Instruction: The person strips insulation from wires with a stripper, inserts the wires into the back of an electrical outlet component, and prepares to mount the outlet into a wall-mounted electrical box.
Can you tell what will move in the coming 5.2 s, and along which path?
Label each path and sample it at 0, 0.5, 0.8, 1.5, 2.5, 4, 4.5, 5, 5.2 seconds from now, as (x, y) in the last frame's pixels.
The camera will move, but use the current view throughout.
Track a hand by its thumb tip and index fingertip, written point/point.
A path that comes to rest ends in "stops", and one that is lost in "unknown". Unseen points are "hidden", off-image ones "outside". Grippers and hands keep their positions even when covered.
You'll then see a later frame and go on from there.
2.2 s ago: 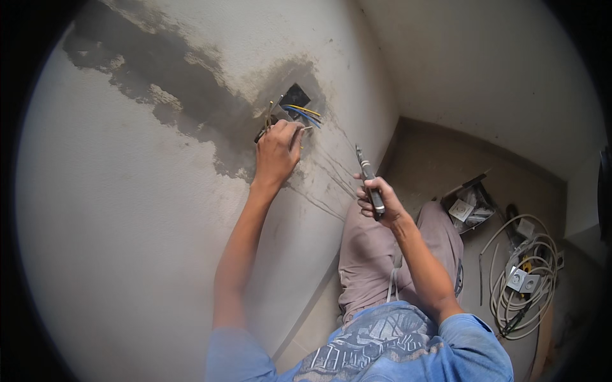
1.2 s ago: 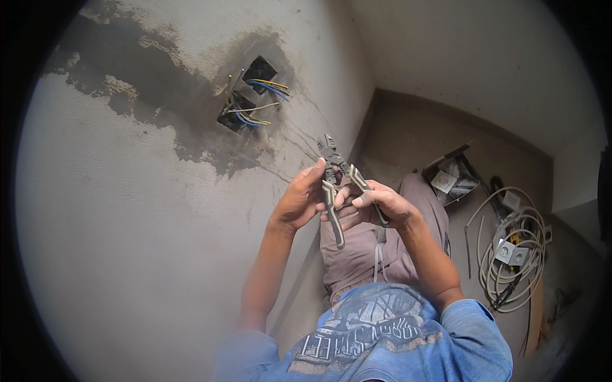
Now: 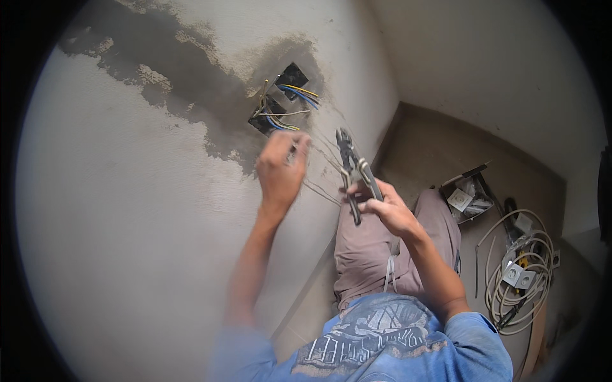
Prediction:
grey-handled wire stripper pliers: (354, 167) (316, 122) (301, 114) (294, 111) (297, 111) (333, 136) (305, 136) (311, 102) (307, 101)
bunch of colored electrical wires: (274, 117) (273, 107) (272, 103) (269, 105) (273, 104) (274, 112) (273, 102) (272, 112) (271, 111)
left hand: (311, 143)/(306, 138) (291, 112)/(287, 109) (288, 113)/(287, 108) (283, 117)/(283, 108) (286, 111)/(283, 108) (260, 104)/(255, 90) (281, 96)/(275, 100) (280, 105)/(277, 108) (281, 103)/(279, 107)
right hand: (363, 207)/(348, 190) (319, 150)/(310, 137) (308, 152)/(305, 126) (305, 151)/(304, 123) (307, 147)/(307, 125) (331, 155)/(327, 156) (306, 149)/(300, 154) (313, 120)/(304, 121) (307, 121)/(302, 121)

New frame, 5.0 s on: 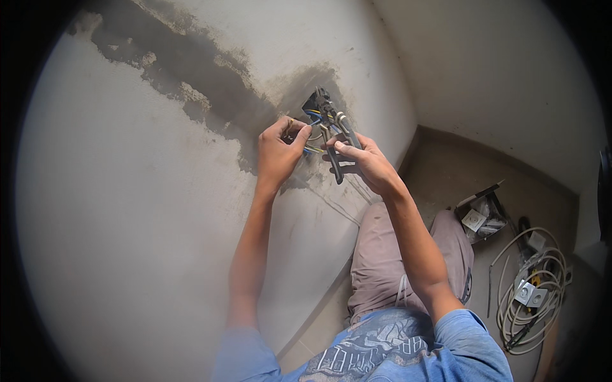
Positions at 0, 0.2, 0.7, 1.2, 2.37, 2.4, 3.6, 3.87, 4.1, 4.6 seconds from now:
grey-handled wire stripper pliers: (336, 126) (332, 125) (329, 118) (328, 118) (315, 123) (314, 123) (312, 126) (310, 125) (318, 120) (318, 116)
left hand: (307, 127)/(305, 130) (308, 126)/(307, 130) (309, 126)/(307, 129) (309, 125)/(306, 129) (303, 125)/(296, 134) (303, 125)/(296, 135) (299, 128)/(293, 137) (305, 129)/(300, 130) (325, 133)/(310, 130) (331, 125)/(302, 139)
right hand: (337, 143)/(329, 144) (332, 144)/(327, 143) (335, 147)/(336, 142) (335, 148)/(333, 142) (332, 149)/(330, 130) (332, 148)/(329, 131) (327, 149)/(327, 134) (324, 145)/(328, 138) (330, 137)/(335, 133) (326, 135)/(332, 134)

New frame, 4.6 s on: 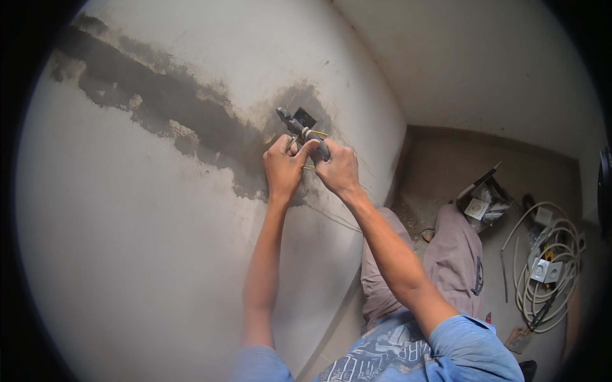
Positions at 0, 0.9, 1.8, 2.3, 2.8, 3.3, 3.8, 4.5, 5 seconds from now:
grey-handled wire stripper pliers: (304, 133) (411, 122) (332, 158) (324, 152) (321, 145) (310, 150) (306, 147) stops
left hand: (316, 140)/(291, 158) (289, 153)/(283, 145) (291, 156)/(290, 158) (297, 154)/(297, 155) (298, 152)/(297, 153) (295, 154)/(296, 149) stops
right hand: (314, 150)/(320, 149) (405, 136)/(406, 147) (346, 164)/(341, 176) (327, 165)/(323, 163) (326, 171)/(328, 165) (330, 172)/(321, 153) (324, 172)/(317, 152) stops

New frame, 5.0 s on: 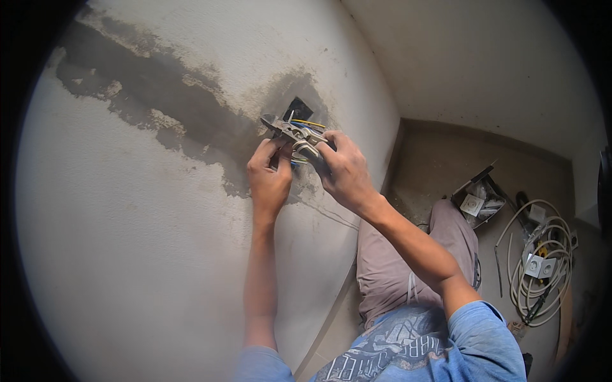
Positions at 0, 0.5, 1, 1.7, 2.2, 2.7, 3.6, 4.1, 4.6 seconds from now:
grey-handled wire stripper pliers: (300, 140) (300, 132) (405, 141) (396, 206) (402, 198) (403, 200) (368, 193) (377, 187) (370, 191)
bunch of colored electrical wires: (284, 150) (288, 148) (283, 151) (282, 153) (279, 153) (279, 151) (272, 148) (275, 153) (271, 149)
left hand: (290, 145)/(290, 139) (304, 140)/(287, 157) (282, 151)/(273, 156) (294, 183)/(292, 183) (307, 173)/(292, 150) (277, 143)/(268, 130) (287, 160)/(291, 158) (316, 213)/(311, 212) (300, 167)/(297, 162)
right hand: (319, 163)/(314, 145) (314, 148)/(321, 143) (396, 148)/(392, 156) (395, 214)/(397, 211) (401, 208)/(403, 206) (401, 210)/(403, 208) (371, 210)/(369, 202) (378, 203)/(376, 197) (374, 210)/(373, 203)

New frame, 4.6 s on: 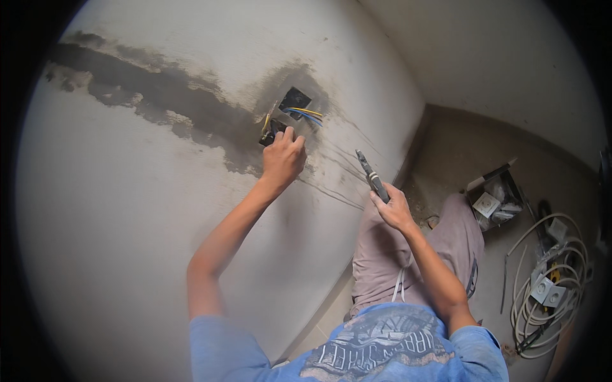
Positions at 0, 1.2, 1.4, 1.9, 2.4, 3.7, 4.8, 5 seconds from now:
grey-handled wire stripper pliers: (372, 176) (326, 136) (323, 134) (323, 127) (308, 131) (311, 124) (321, 134) (320, 130)
left hand: (302, 149)/(299, 144) (301, 130)/(301, 125) (303, 129)/(302, 125) (304, 129)/(303, 125) (297, 130)/(297, 124) (318, 135)/(300, 133) (286, 151)/(287, 142) (292, 148)/(294, 140)
right hand: (373, 195)/(375, 187) (331, 149)/(324, 150) (326, 149)/(320, 148) (327, 153)/(323, 145) (318, 157)/(316, 137) (311, 138)/(313, 132) (303, 148)/(306, 150) (302, 144)/(306, 148)

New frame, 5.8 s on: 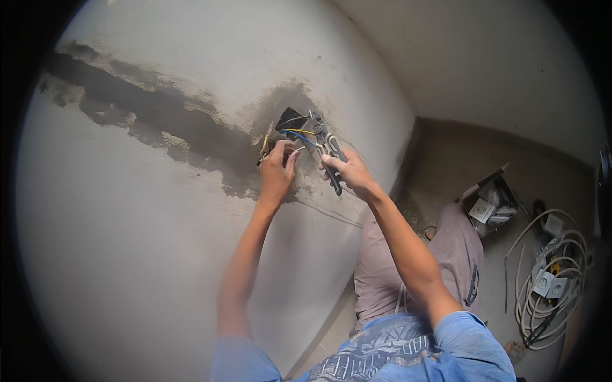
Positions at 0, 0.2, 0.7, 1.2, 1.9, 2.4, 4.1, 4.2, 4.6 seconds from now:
grey-handled wire stripper pliers: (327, 146) (328, 158) (314, 153) (303, 151) (303, 149) (313, 145) (325, 181) stops
left hand: (294, 154)/(293, 148) (293, 156)/(294, 150) (294, 156)/(297, 148) (292, 154)/(291, 146) (292, 153)/(293, 145) (321, 153)/(301, 155) (291, 158)/(295, 157) stops
right hand: (323, 156)/(323, 160) (328, 166)/(325, 169) (321, 176)/(314, 172) (313, 177)/(314, 159) (315, 175)/(314, 157) (322, 164)/(322, 158) (326, 191)/(326, 193) stops

